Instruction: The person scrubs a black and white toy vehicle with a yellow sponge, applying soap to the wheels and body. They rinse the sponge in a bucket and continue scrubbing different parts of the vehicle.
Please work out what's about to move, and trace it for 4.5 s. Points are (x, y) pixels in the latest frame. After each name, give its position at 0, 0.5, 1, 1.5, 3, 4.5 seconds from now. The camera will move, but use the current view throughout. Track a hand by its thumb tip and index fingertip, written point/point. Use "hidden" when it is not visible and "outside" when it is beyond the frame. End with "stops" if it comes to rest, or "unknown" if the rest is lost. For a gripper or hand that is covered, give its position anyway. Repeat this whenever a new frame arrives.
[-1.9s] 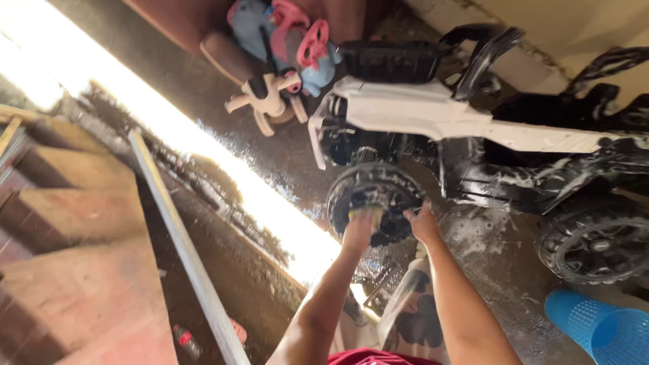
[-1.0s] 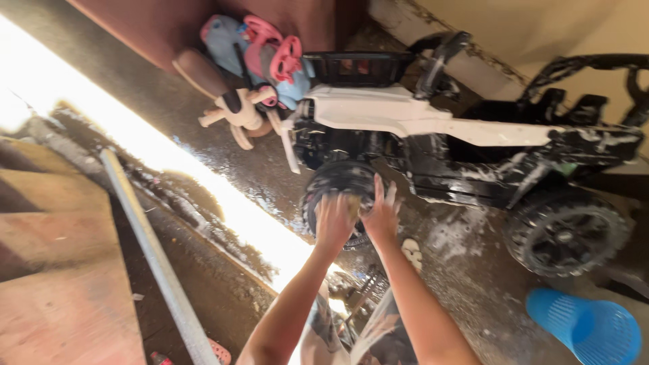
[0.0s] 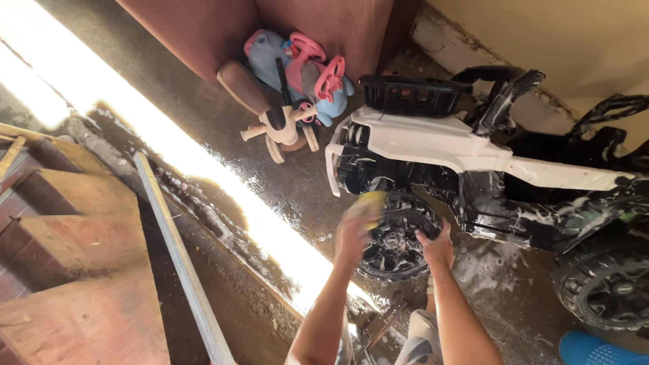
yellow sponge: (371, 204) (399, 194) (340, 228) (361, 220) (396, 226) (408, 237)
black front wheel of toy jeep: (393, 236) (394, 234) (394, 234) (399, 232) (383, 229) (378, 223)
left hand: (365, 227)/(368, 210) (390, 204)/(406, 185) (341, 237)/(346, 223) (354, 242)/(365, 223) (386, 241)/(395, 222) (399, 255)/(415, 240)
right hand: (415, 231)/(444, 215) (411, 231)/(438, 208) (415, 233)/(443, 220) (408, 247)/(428, 248) (401, 248)/(437, 221) (401, 248)/(436, 232)

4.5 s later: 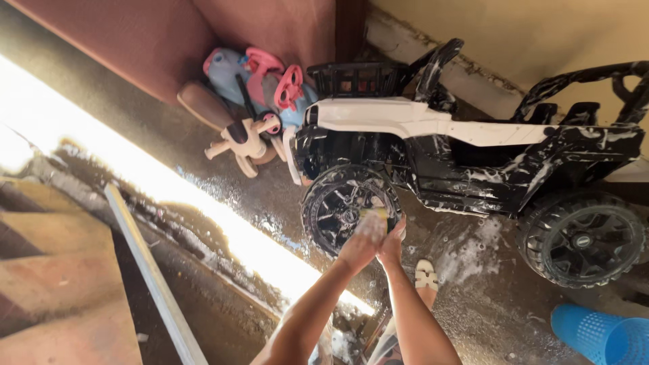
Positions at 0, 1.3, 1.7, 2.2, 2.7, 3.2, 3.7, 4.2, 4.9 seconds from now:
yellow sponge: (375, 218) (348, 162) hidden hidden hidden (381, 226) (383, 233) (378, 238) (376, 211)
black front wheel of toy jeep: (350, 212) (362, 214) (360, 215) (369, 214) (362, 217) (351, 209) (357, 208) (355, 207) (361, 206)
left hand: (370, 237)/(382, 219) (337, 175)/(358, 160) (310, 233)/(306, 225) (336, 238)/(330, 239) (344, 258)/(346, 251) (372, 231)/(376, 209) (374, 247)/(383, 233) (374, 254)/(378, 244) (371, 228)/(381, 216)
right hand: (375, 233)/(406, 213) (372, 238)/(404, 225) (373, 243)/(408, 232) (374, 243)/(414, 240) (368, 237)/(406, 236) (366, 235)/(384, 221) (378, 233)/(392, 220) (381, 235)/(391, 227) (391, 228)/(412, 219)

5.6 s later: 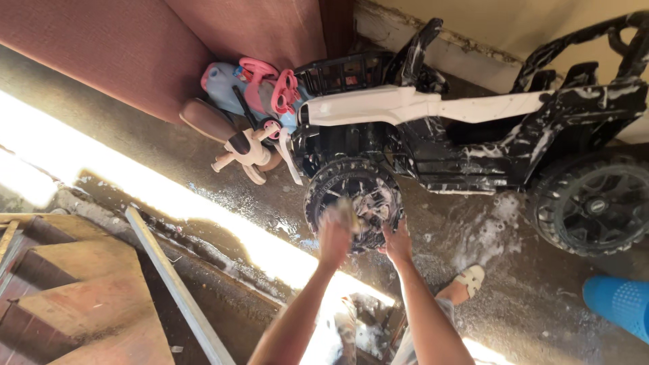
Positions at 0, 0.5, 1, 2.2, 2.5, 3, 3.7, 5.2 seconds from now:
yellow sponge: (347, 213) (365, 256) (350, 166) hidden hidden (359, 186) (374, 253) outside
black front wheel of toy jeep: (354, 205) (350, 205) (343, 213) (339, 213) (346, 208) (350, 203) (321, 210) (321, 210)
left hand: (342, 224)/(344, 208) (358, 259)/(367, 243) (360, 189)/(366, 165) (333, 258)/(346, 246) (305, 236)/(318, 235) (351, 197)/(366, 179) (381, 269)/(384, 251) outside
right hand: (384, 224)/(404, 215) (380, 228)/(396, 214) (361, 211)/(393, 187) (372, 209)/(396, 191) (375, 213)/(398, 200) (378, 213)/(399, 201) (415, 261)/(432, 248) outside

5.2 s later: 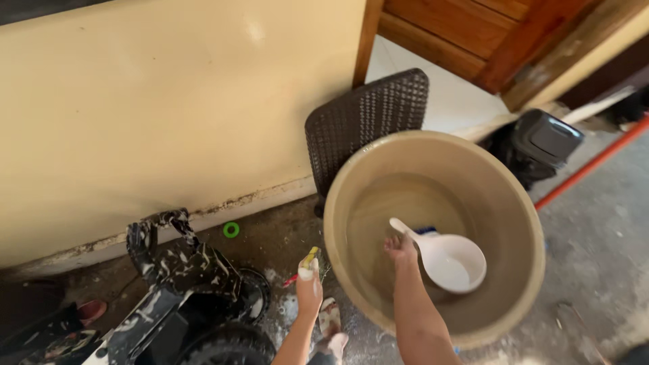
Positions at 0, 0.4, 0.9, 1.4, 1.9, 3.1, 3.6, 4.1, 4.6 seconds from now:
yellow sponge: (310, 260) (310, 266) (309, 295) outside outside outside outside outside outside
white plastic water dipper: (449, 261) (462, 261) (366, 243) (370, 258) outside outside outside outside outside
left hand: (314, 262)/(313, 258) (312, 270)/(314, 270) (306, 292)/(305, 292) outside outside outside outside outside outside
right hand: (411, 227)/(398, 228) (423, 223)/(409, 221) (365, 264)/(364, 269) (375, 298)/(374, 290) outside outside outside outside outside

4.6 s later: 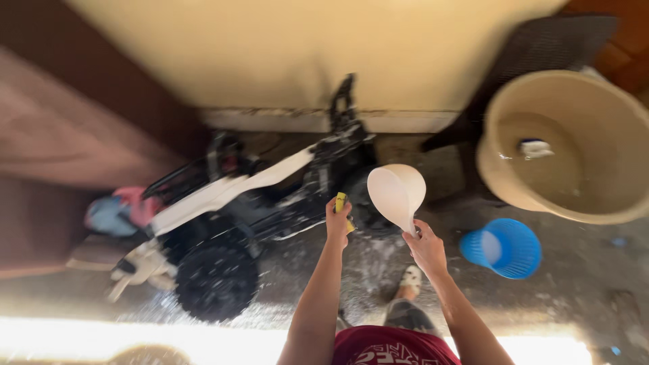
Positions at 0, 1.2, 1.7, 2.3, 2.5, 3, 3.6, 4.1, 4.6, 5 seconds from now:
yellow sponge: (343, 210) (428, 181) (409, 177) (390, 156) (384, 149) (361, 204) (412, 198) (495, 227) (502, 232) (496, 231)
white plastic water dipper: (396, 194) (516, 195) (510, 139) (420, 144) (429, 145) (524, 143) (533, 171) stops
blue plastic basket: (503, 248) (503, 248) (503, 248) (503, 248) (503, 248) (503, 248) (503, 248) (503, 248) (503, 248) (489, 231)
left hand: (347, 204)/(338, 199) (423, 169)/(423, 172) (409, 171)/(396, 173) (402, 163)/(399, 154) (384, 163)/(380, 150) (368, 210)/(347, 206) (420, 198)/(397, 196) (502, 227)/(480, 217) (504, 236)/(477, 228) (480, 230)/(468, 230)
right hand: (403, 232)/(411, 222) (522, 190)/(527, 197) (541, 160)/(535, 160) (462, 164)/(460, 149) (463, 166)/(463, 152) (522, 159)/(523, 161) (520, 185)/(518, 182) (539, 256)/(532, 251) (531, 245)/(525, 241) (502, 236)/(497, 234)

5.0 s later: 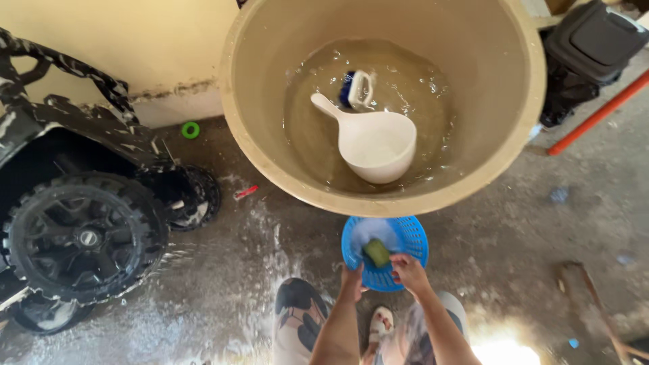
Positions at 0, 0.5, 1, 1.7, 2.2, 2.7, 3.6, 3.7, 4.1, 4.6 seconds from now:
yellow sponge: (376, 252) (376, 252) (337, 295) outside (269, 330) (125, 232) (51, 243) (56, 242) (90, 240) (98, 215)
blue plastic basket: (384, 249) (377, 281) outside (255, 357) (261, 328) (236, 350) stops
left hand: (362, 256)/(353, 254) (325, 298)/(323, 266) outside outside outside/(212, 355) (69, 361)/outside (27, 312)/outside (26, 312)/outside (27, 310)/(2, 267) (17, 315)/outside
right hand: (395, 261)/(390, 256) (364, 280)/(368, 253) outside/(283, 350) (225, 364)/outside (256, 317)/(249, 320) (99, 235)/(112, 227) (56, 268)/(33, 248) (65, 262)/(45, 247) (84, 248)/(78, 237) (84, 221)/(98, 219)

